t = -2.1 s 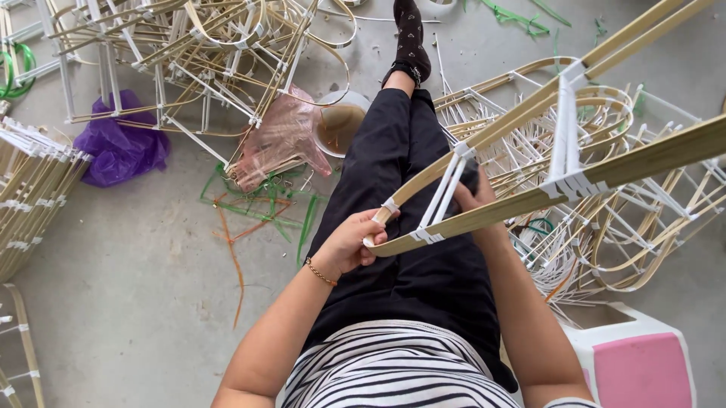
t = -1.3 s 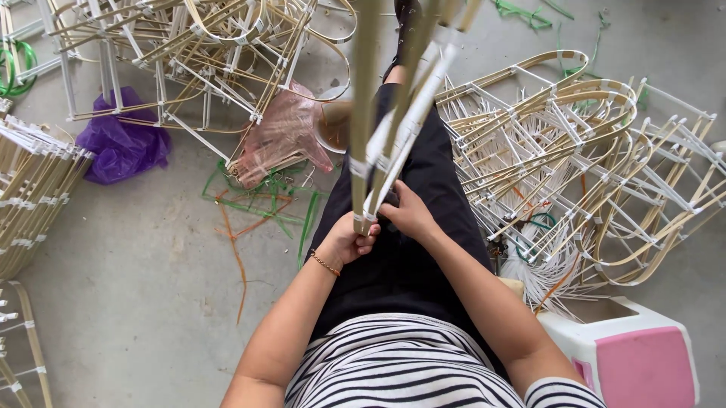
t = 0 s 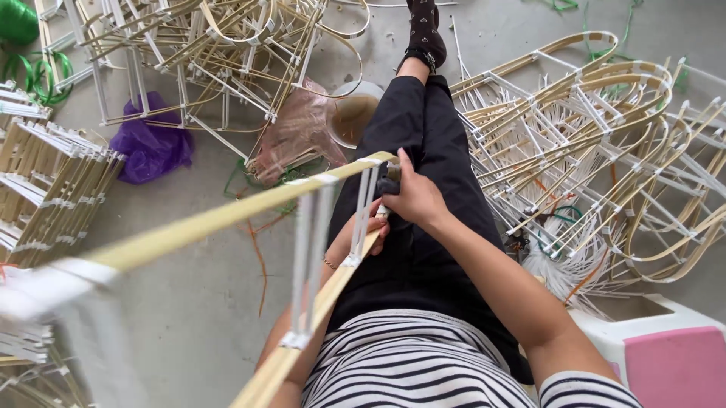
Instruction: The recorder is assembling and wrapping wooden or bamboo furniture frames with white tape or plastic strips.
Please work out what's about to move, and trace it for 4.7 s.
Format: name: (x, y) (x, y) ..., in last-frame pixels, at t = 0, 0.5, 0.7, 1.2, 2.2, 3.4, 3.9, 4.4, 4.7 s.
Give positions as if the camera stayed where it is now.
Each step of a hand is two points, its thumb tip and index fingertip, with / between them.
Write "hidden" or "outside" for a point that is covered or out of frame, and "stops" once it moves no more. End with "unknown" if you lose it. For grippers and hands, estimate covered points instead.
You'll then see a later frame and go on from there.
U-shaped bamboo frame with white rungs: (309, 255) (326, 235) (320, 236) (346, 135) (429, 142) (445, 171) (454, 202) (479, 183) (521, 162)
dark grey cloth: (389, 184) (422, 173) (588, 216) (681, 358) stops
left hand: (384, 219)/(391, 196) (385, 216)/(390, 195) (383, 216)/(390, 196) (390, 238)/(409, 230) (384, 177)/(360, 136) (330, 102)/(342, 67) (384, 187)/(384, 145) (415, 218)/(424, 186) (413, 253)/(417, 239)
right hand: (382, 199)/(398, 148) (414, 182)/(446, 137) (571, 220)/(590, 207) (613, 266)/(658, 252) (546, 140)/(497, 175) (555, 204)/(509, 222) (680, 159)/(575, 147) (700, 161)/(617, 158) (691, 165)/(626, 146)

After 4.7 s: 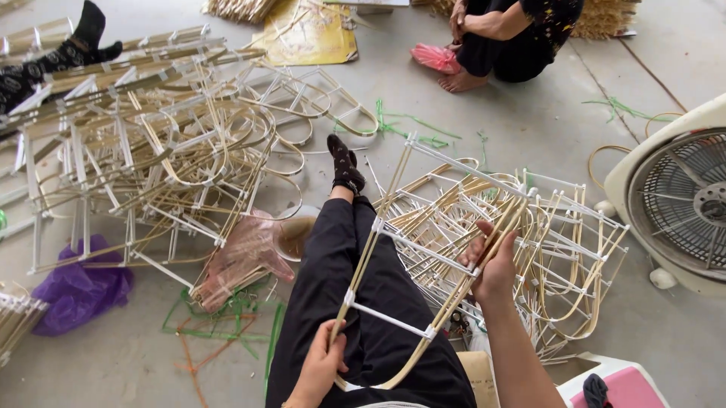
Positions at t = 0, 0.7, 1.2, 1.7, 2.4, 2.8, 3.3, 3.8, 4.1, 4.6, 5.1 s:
U-shaped bamboo frame with white rungs: (425, 249) (163, 135) (163, 135) (163, 135) hidden hidden hidden hidden hidden hidden hidden
U-shaped bamboo frame with white rungs: (416, 192) (416, 192) (416, 192) (409, 194) (358, 171) (386, 153) (409, 206) stops
clear plastic tub of brown liquid: (298, 235) (298, 235) (298, 235) (298, 235) (298, 235) (298, 235) (298, 235) (276, 231) (272, 238) (242, 236) (347, 243)
left hand: (348, 341)/(350, 327) (206, 198)/(209, 196) (326, 310)/(321, 283) (327, 301)/(325, 281) (267, 273)/(277, 274) (248, 294)/(255, 293) (272, 276)/(277, 284) (271, 275)/(280, 277) (263, 286)/(270, 286) (217, 288)/(227, 293) (265, 292)/(272, 290)
right hand: (516, 232)/(478, 225) (438, 250)/(415, 254) (425, 268)/(422, 268) (386, 230)/(391, 236) (385, 243)/(385, 245) (407, 204)/(407, 197) (393, 275)/(400, 255) (350, 303)/(352, 278) (351, 300)/(351, 279) (352, 294)/(353, 278) (361, 280)/(353, 290)

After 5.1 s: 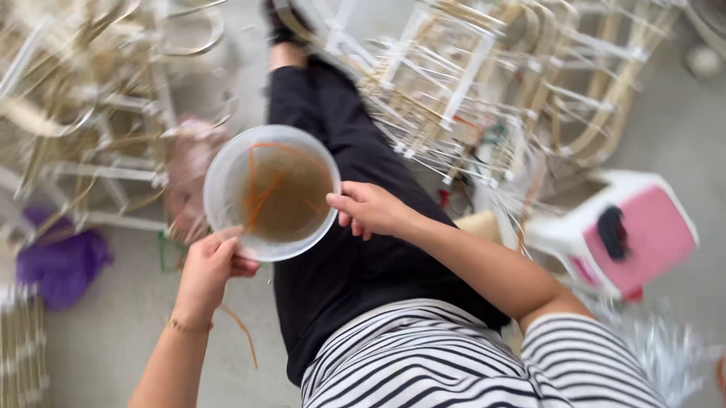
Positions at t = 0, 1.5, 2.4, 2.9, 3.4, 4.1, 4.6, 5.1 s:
dark grey cloth: (613, 231) (613, 231) (613, 231) (613, 231) (613, 231) (613, 231) (713, 134) (592, 211)
clear plastic tub of brown liquid: (272, 193) (515, 212) (540, 306) (531, 273) (565, 227) (541, 224) (553, 219) (553, 219)
pink and white plastic stool: (630, 236) (630, 236) (630, 236) (630, 236) (687, 188) (700, 161) stops
left hand: (234, 241)/(245, 231) (292, 202)/(301, 199) (286, 196)/(294, 194) (288, 201)/(296, 197) (289, 202)/(297, 196) (291, 203)/(298, 195) (273, 217)/(270, 205) (280, 217)/(278, 209)
right hand: (333, 195)/(329, 203) (529, 250)/(519, 249) (541, 348)/(532, 341) (526, 311)/(520, 305) (551, 262)/(547, 257) (527, 255)/(521, 252) (667, 150)/(718, 136) (557, 214)/(568, 221)

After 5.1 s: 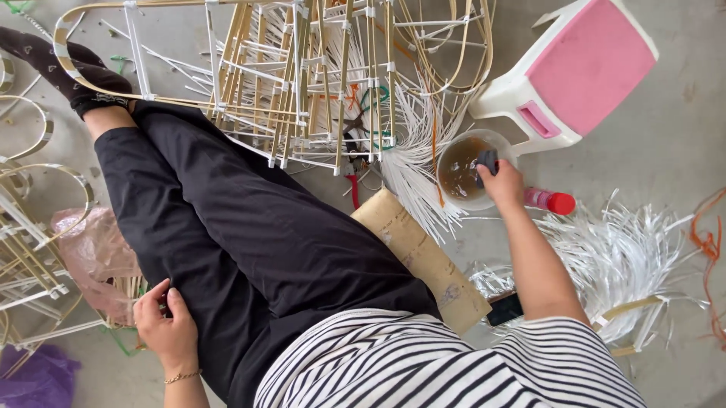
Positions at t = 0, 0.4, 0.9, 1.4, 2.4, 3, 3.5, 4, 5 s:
U-shaped bamboo frame with white rungs: (211, 51) (211, 51) (211, 51) (211, 51) (211, 51) (214, 70) (60, 126) outside (69, 108)
dark grey cloth: (488, 162) (473, 166) (495, 174) (479, 169) (327, 143) hidden hidden (148, 247) (93, 326)
left hand: (172, 290)/(167, 283) (174, 290)/(171, 284) (170, 294)/(166, 286) (170, 294)/(165, 286) (177, 302)/(169, 294) (160, 294)/(167, 284) (158, 362)/(210, 332) (168, 329)/(169, 297) (188, 309)/(186, 280)
right hand: (477, 164)/(492, 166) (466, 174)/(483, 172) (498, 165)/(492, 156) (493, 139)/(486, 156) (354, 136)/(343, 121) (270, 98)/(270, 85) (136, 92)/(110, 102) (245, 90)/(227, 128) (169, 249)/(164, 241)

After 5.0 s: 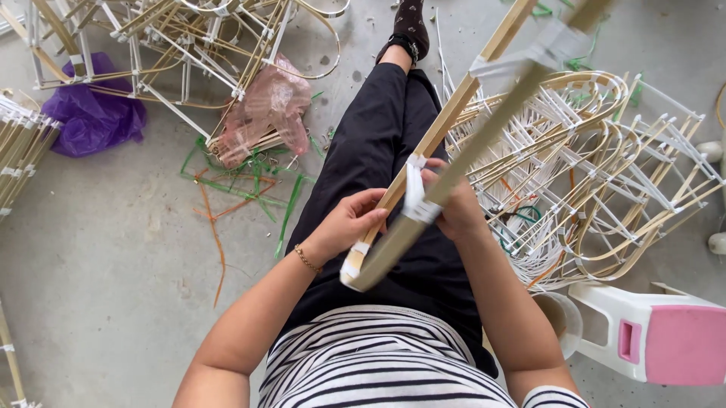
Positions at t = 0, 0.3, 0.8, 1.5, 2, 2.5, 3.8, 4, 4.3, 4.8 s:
U-shaped bamboo frame with white rungs: (505, 68) (423, 57) (537, 76) (390, 41) (519, 11) outside (441, 75) (440, 107) (413, 102) (435, 126)
dark grey cloth: (441, 185) (416, 185) (409, 184) (400, 183) (396, 175) (394, 158) (443, 138) (402, 167) (404, 182) (422, 176)
left hand: (385, 215)/(395, 197) (377, 212)/(386, 202) (375, 233)/(391, 213) (377, 212)/(383, 186) (382, 211)/(389, 187) (383, 215)/(391, 195) (362, 235)/(378, 217) (371, 225)/(379, 223) (364, 197)/(377, 204) (373, 210)/(384, 223)
right hand: (424, 175)/(416, 165) (408, 171)/(407, 164) (456, 150)/(457, 139) (396, 192)/(396, 167) (388, 174)/(396, 160) (385, 156)/(406, 137) (431, 141)/(429, 123) (386, 167)/(393, 158) (395, 182)/(390, 161) (403, 152)/(415, 138)

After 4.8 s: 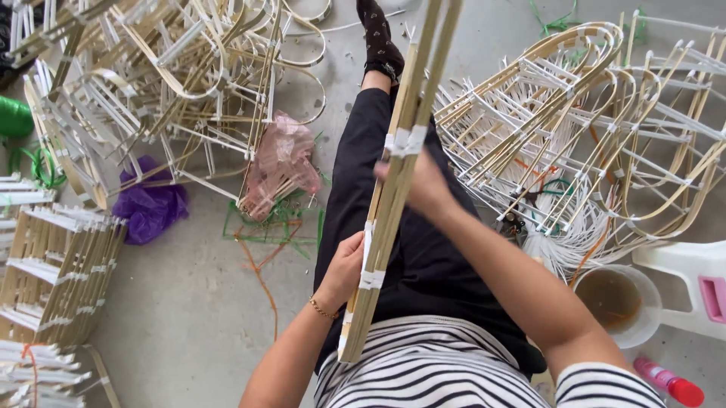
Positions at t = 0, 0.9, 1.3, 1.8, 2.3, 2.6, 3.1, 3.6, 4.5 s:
U-shaped bamboo frame with white rungs: (403, 142) (356, 168) (396, 245) (372, 246) (356, 245) (376, 234) (401, 226) (384, 242) (376, 234)
dark grey cloth: (402, 192) (430, 173) (393, 171) (394, 178) (396, 186) (412, 167) (437, 154) (463, 140) (451, 132)
left hand: (369, 236)/(384, 244) (351, 242)/(371, 253) (363, 227)/(378, 223) (373, 234)/(386, 240) (371, 230)/(384, 249) (346, 218)/(355, 229) (352, 217)/(369, 207) (396, 242)/(404, 239) (385, 241)/(397, 244)
right hand: (376, 176)/(387, 159) (415, 171)/(403, 142) (375, 179)/(380, 175) (396, 149)/(401, 132) (382, 174)/(400, 129) (406, 171)/(406, 166) (422, 173)/(418, 168) (427, 148)/(434, 141) (424, 145)/(428, 137)

